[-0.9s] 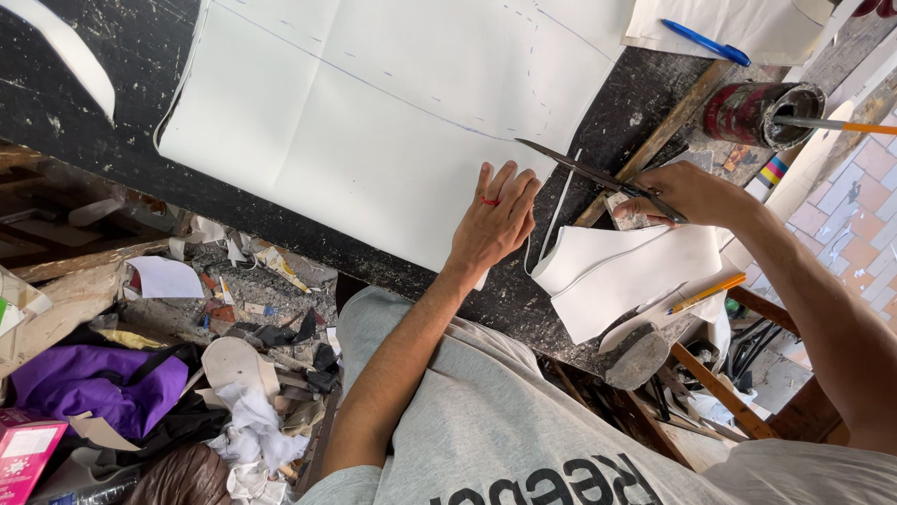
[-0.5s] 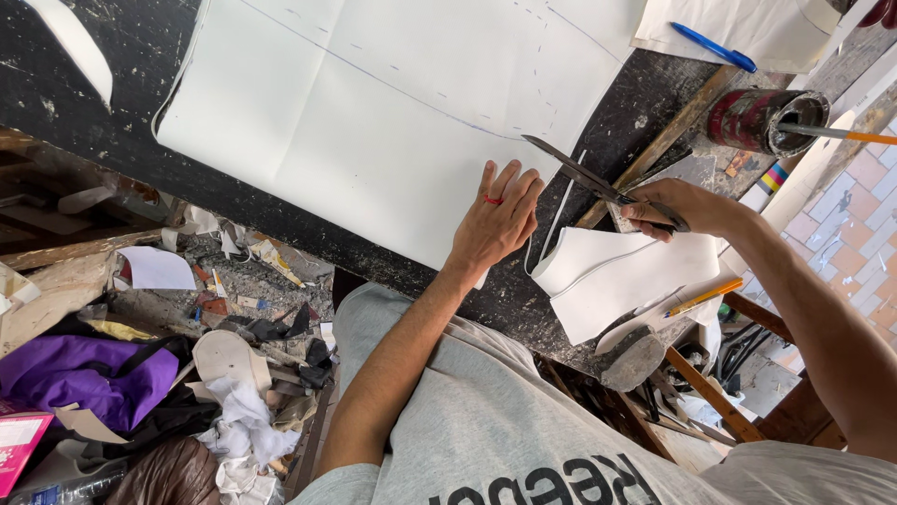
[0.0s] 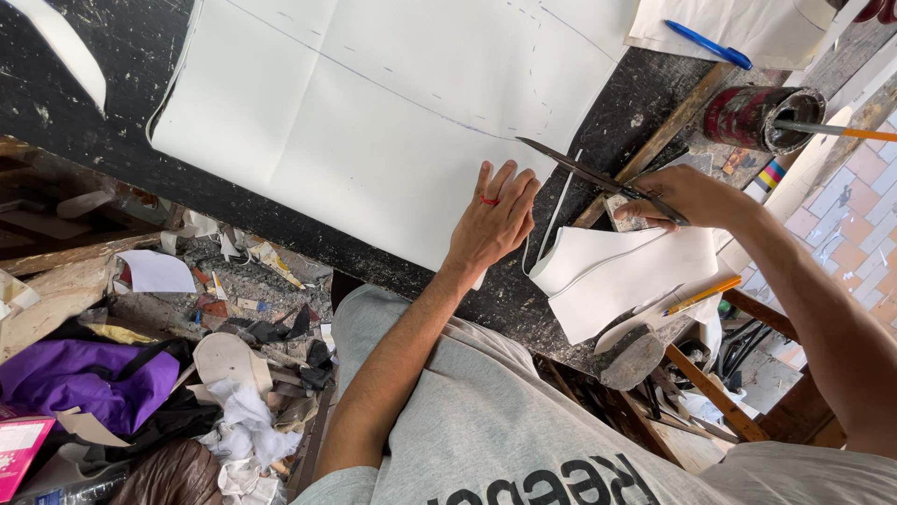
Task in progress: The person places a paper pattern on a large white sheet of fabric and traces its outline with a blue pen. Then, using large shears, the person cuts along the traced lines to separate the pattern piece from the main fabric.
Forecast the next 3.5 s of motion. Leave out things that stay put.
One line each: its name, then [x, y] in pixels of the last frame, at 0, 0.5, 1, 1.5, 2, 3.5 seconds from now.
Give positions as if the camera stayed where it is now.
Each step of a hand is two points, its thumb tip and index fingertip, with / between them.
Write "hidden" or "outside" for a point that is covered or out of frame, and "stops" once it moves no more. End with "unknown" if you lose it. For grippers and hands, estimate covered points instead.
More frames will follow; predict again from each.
large metal shears: [605, 181] [609, 156] [610, 161] [593, 162] [577, 157] [543, 150]
left hand: [532, 208]/[535, 179] [537, 214]/[538, 182] [543, 214]/[545, 182] [548, 218]/[550, 187] [551, 224]/[552, 196] [560, 230]/[550, 207]
right hand: [624, 213]/[647, 221] [633, 182]/[656, 177] [633, 183]/[651, 183] [611, 194]/[646, 196] [598, 192]/[634, 192] [556, 188]/[593, 186]

